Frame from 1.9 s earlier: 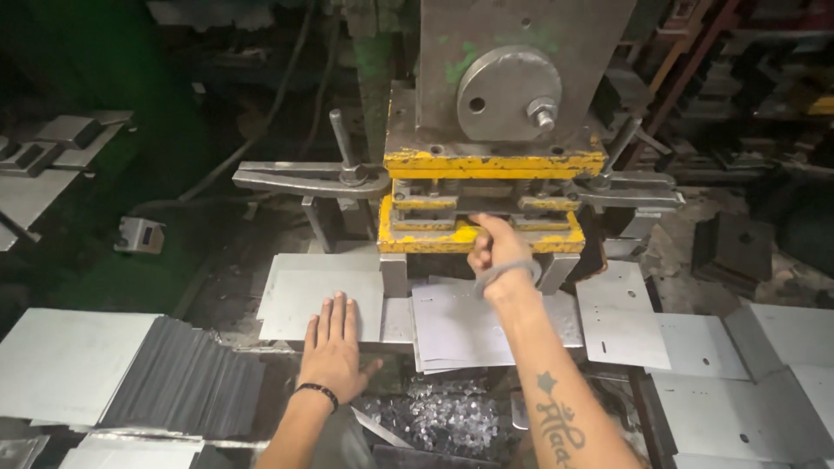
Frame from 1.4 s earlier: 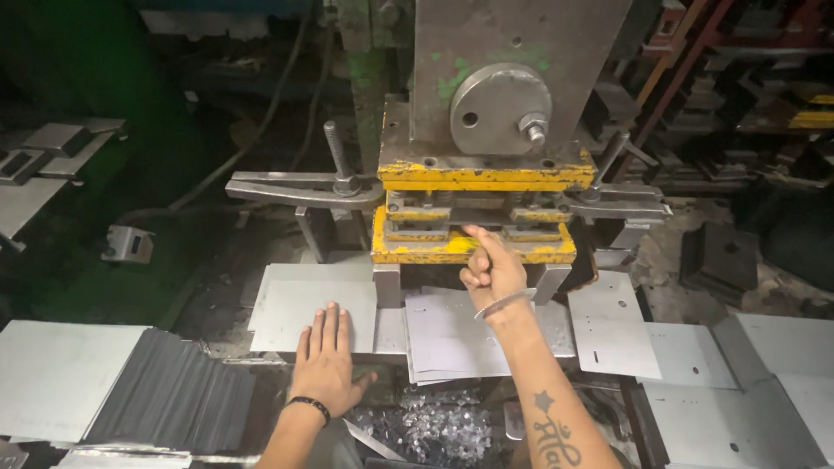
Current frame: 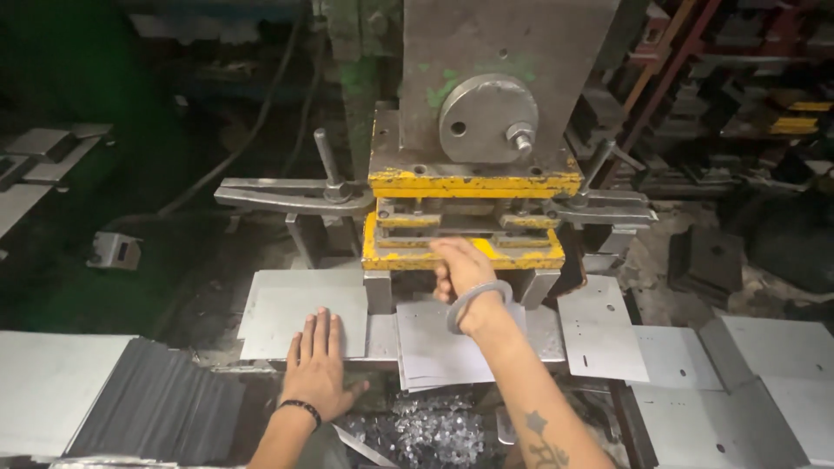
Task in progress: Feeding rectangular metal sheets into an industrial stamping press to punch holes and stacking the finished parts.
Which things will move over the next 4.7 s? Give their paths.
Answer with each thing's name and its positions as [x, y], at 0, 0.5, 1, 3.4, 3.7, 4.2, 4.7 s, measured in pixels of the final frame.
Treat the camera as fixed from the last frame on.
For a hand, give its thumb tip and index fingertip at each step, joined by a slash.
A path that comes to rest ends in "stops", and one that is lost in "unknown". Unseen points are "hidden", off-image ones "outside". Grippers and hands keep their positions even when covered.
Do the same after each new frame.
punched grey metal sheet: [463, 234] [462, 263] [407, 334] [528, 394] [476, 338] [475, 328] hidden
stack of punched metal sheets: [447, 347] [447, 347] [447, 347] [447, 347] [447, 347] [468, 343] [473, 359]
left hand: [364, 386]/[329, 315] [361, 384]/[328, 315] [345, 361]/[353, 348] [482, 413]/[479, 389] [438, 325]/[418, 303] [469, 310]/[448, 294] [455, 341]/[434, 333]
right hand: [438, 244]/[436, 240] [473, 284]/[471, 292] [427, 378]/[417, 388] outside/[511, 445] [449, 369]/[439, 381] [472, 386]/[456, 392] [479, 356]/[457, 354]

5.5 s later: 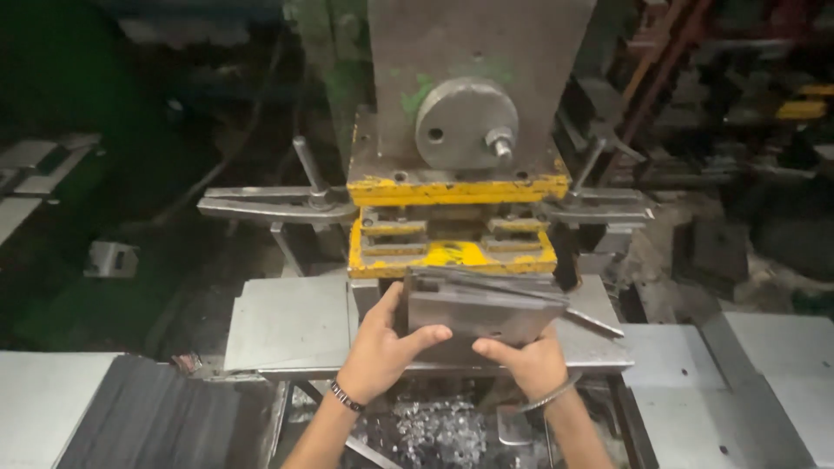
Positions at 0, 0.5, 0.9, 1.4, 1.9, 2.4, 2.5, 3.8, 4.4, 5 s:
stack of punched metal sheets: [482, 307] [465, 302] [466, 286] [470, 290] [470, 298] [473, 290] [472, 294] [589, 420] outside outside
left hand: [445, 331]/[430, 293] [448, 332]/[408, 276] [454, 322]/[426, 283] [456, 336]/[432, 293] [453, 334]/[438, 310] [463, 340]/[433, 288] [461, 340]/[423, 280] [528, 448]/[525, 397] outside outside
right hand: [479, 346]/[489, 317] [475, 342]/[481, 311] [473, 320]/[479, 291] [467, 330]/[475, 306] [465, 330]/[473, 316] [469, 327]/[492, 278] [469, 329]/[499, 271] [540, 426]/[546, 404] outside outside

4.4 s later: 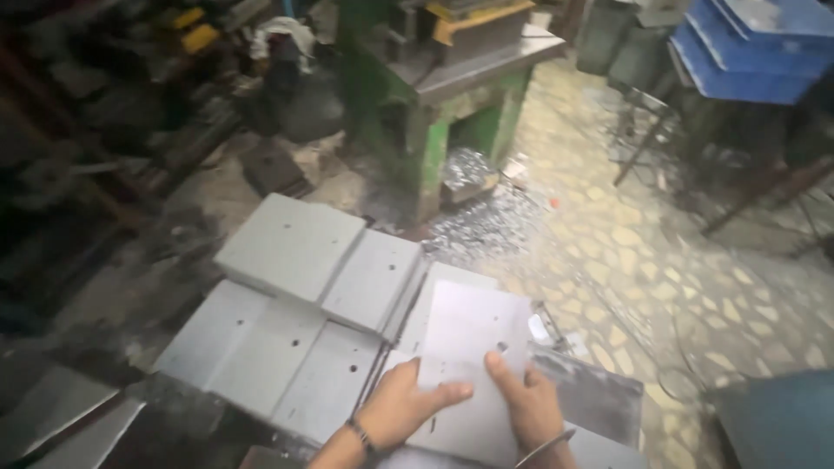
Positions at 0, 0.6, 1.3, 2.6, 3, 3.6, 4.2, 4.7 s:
stack of punched metal sheets: [472, 365] [577, 358] [605, 432] hidden hidden hidden hidden hidden
grey metal sheet with small holes: outside outside outside outside outside [68, 395] outside outside
left hand: [466, 387]/[463, 369] [497, 371]/[459, 321] [546, 399]/[515, 339] [403, 403]/[413, 390] [160, 375]/[170, 361] [49, 439]/[72, 436] [12, 404]/[59, 389] outside
right hand: [495, 358]/[491, 358] [598, 349]/[605, 365] [623, 431]/[634, 468] unknown

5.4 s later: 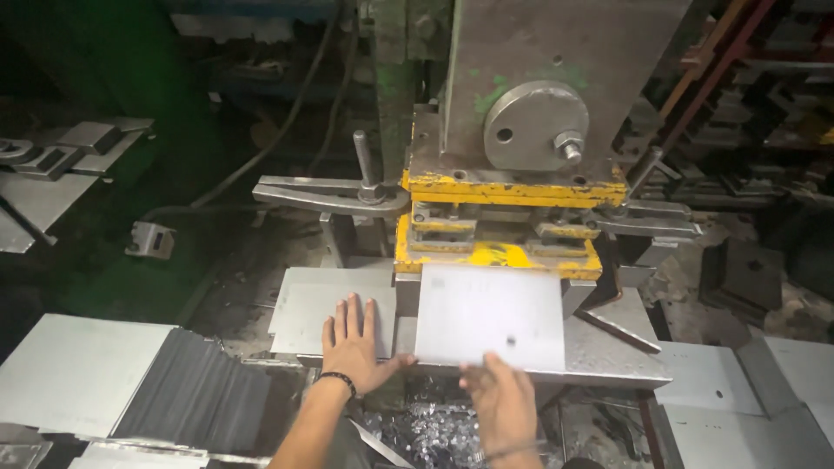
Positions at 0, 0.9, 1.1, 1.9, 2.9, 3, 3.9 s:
grey metal sheet with small holes: [491, 318] [480, 345] stops
rectangular grey metal sheet: [331, 309] [319, 304] [449, 305] [492, 240] [493, 239] [493, 239] [488, 244]
left hand: [412, 363]/[364, 300] [256, 339]/[267, 337] [362, 323]/[369, 318] [385, 293]/[361, 275] [413, 344]/[368, 297] stops
right hand: [493, 350]/[485, 349] [481, 387]/[470, 397] [473, 376]/[463, 369] [491, 234]/[488, 240] stops

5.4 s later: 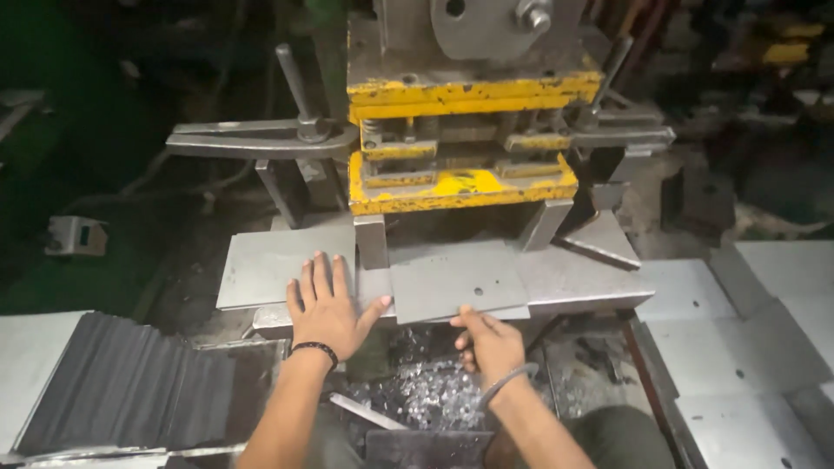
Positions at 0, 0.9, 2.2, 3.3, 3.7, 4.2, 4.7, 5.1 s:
rectangular grey metal sheet: [280, 267] [266, 293] [457, 176] [468, 165] [468, 175] [467, 289] stops
rectangular grey metal sheet: hidden [295, 265] [295, 265] [295, 265] [295, 265] [295, 265] [292, 270] [332, 281]
left hand: [386, 303]/[332, 257] [324, 310]/[325, 287] [349, 258]/[326, 246] [392, 310]/[335, 258] [392, 311]/[334, 261] [349, 325]/[336, 286] [318, 326]/[322, 298] [199, 240]/[215, 242]
right hand: [468, 310]/[459, 323] [469, 349]/[459, 367] [449, 174]/[444, 176] [465, 156]/[461, 161] [474, 180]/[473, 189] [475, 316]/[469, 338] [475, 337]/[468, 363] [470, 331]/[458, 350]

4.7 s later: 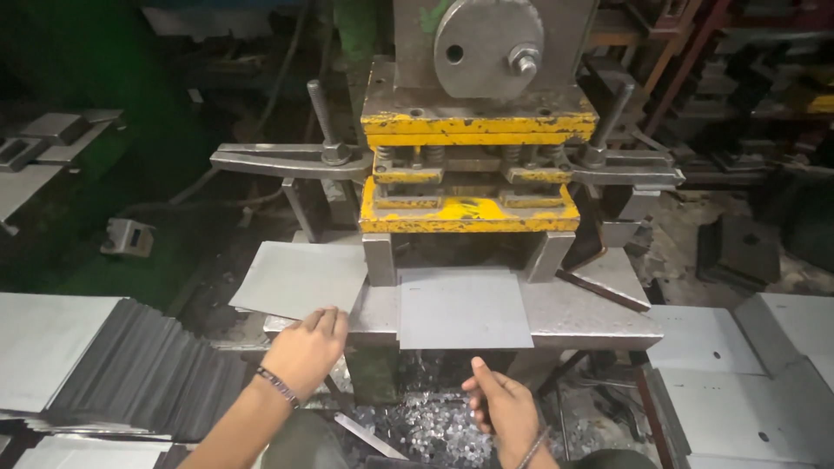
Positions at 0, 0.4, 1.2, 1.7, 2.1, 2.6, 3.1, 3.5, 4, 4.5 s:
rectangular grey metal sheet: [301, 280] [333, 292] [475, 202] [469, 195] [473, 195] [463, 190] [463, 309] stops
rectangular grey metal sheet: hidden hidden [294, 276] [294, 276] [294, 276] [294, 276] [304, 281] [263, 257] [302, 317] [307, 319]
left hand: [326, 338]/[332, 312] [221, 247]/[236, 249] [349, 236]/[357, 233] [358, 285]/[341, 264] [364, 310]/[343, 276] [356, 313]/[343, 281] [338, 334]/[341, 297] [209, 247]/[205, 232] [225, 333]/[235, 342] [239, 334]/[235, 349]
right hand: [479, 364]/[471, 390] [472, 356]/[460, 375] [466, 192]/[462, 193] [469, 190]/[462, 195] [475, 190]/[467, 195] [471, 199]/[467, 205] [475, 343]/[466, 356] [473, 353]/[464, 376] [475, 380]/[467, 403] [474, 388]/[466, 412]

